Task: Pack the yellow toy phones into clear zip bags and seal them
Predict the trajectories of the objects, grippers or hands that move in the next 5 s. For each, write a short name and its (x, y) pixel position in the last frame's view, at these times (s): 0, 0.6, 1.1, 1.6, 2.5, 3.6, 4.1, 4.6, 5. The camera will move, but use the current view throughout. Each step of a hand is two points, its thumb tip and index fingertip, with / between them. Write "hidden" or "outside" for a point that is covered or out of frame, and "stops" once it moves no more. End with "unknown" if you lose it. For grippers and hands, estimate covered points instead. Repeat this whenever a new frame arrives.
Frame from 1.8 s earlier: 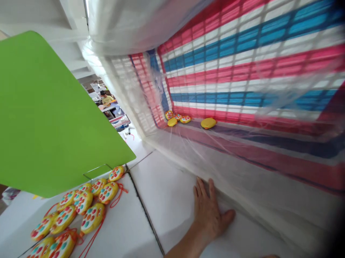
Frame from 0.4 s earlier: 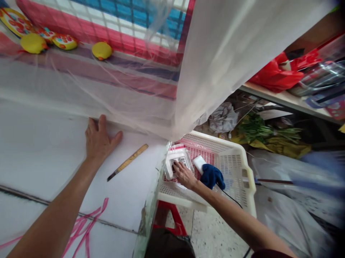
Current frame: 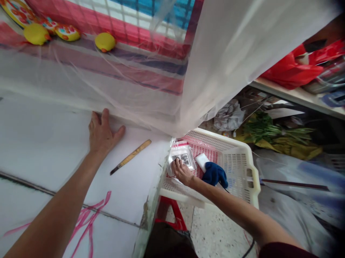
stack of clear bags with pink strips: (182, 159) (182, 159) (179, 160) (181, 162) (204, 224) hidden hidden outside outside
left hand: (124, 128)/(106, 109) (122, 128)/(106, 110) (114, 197)/(112, 177) outside outside unknown
right hand: (177, 168)/(172, 162) (179, 169)/(173, 163) (179, 170)/(174, 166) (181, 169)/(173, 164) (224, 220)/(222, 215) unknown

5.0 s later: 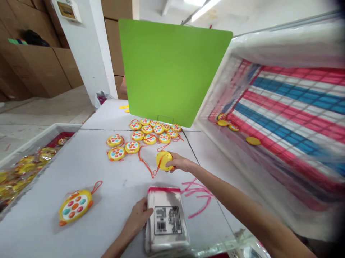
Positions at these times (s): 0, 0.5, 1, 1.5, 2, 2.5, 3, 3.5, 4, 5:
yellow toy phone with orange cord: (164, 161) (167, 170) (168, 180) (164, 185) (164, 177) (159, 179) (161, 185) (160, 186) (159, 189) (158, 191)
thin wooden-handled knife: (245, 197) (245, 197) (245, 197) (244, 197) (188, 191) (184, 189) (184, 191) (184, 193) (183, 195) (181, 195)
left hand: (153, 207)/(153, 207) (163, 214)/(167, 208) (163, 187)/(163, 183) (165, 181)/(162, 177) (167, 173)/(161, 170) (159, 175)/(158, 170) (160, 181)/(162, 175) (159, 182)/(160, 176) (158, 183)/(160, 179) (158, 183)/(159, 181)
right hand: (165, 166)/(161, 158) (170, 167)/(168, 168) (173, 178)/(170, 175) (237, 193)/(234, 191) (184, 185)/(182, 188) (180, 183)/(177, 183) (180, 185)/(178, 188) (180, 187)/(177, 189) (177, 189)/(176, 193) (176, 190)/(174, 193)

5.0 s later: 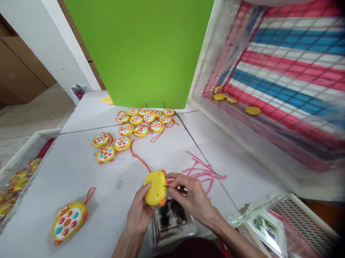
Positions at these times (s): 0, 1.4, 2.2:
yellow toy phone with orange cord: (156, 188) (148, 181) (147, 181)
left hand: (153, 182)/(155, 178) (147, 180)/(141, 176) (147, 180)/(141, 177)

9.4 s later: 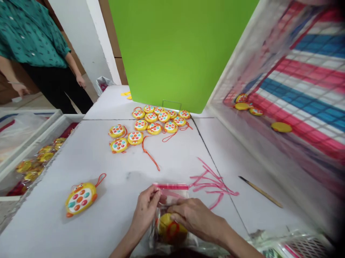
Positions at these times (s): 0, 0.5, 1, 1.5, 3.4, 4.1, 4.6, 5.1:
yellow toy phone with orange cord: (172, 227) (169, 223) (171, 224) (175, 216) hidden hidden hidden hidden
yellow toy phone with orange cord: (119, 145) (119, 145) (119, 145) (119, 145) (117, 148) (149, 168) (175, 168) (175, 163)
left hand: (161, 191)/(163, 198) (159, 198)/(166, 197) (161, 200)/(167, 200) (158, 199)/(158, 202) (126, 154)/(126, 141) (147, 172)/(149, 161) (151, 181)/(153, 176) (170, 205)/(175, 202)
right hand: (173, 210)/(171, 215) (162, 196)/(158, 198) (170, 192)/(168, 195) (227, 196)/(229, 201) unknown

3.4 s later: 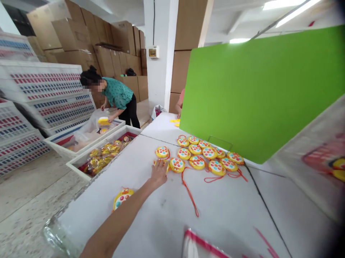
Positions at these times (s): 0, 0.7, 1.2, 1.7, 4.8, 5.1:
yellow toy phone with orange cord: (161, 167) (193, 206) (230, 226) (230, 219) hidden outside
left hand: (166, 176)/(169, 163) (189, 210)/(192, 197) (194, 224)/(197, 219) outside (205, 256)/outside (205, 256)/outside

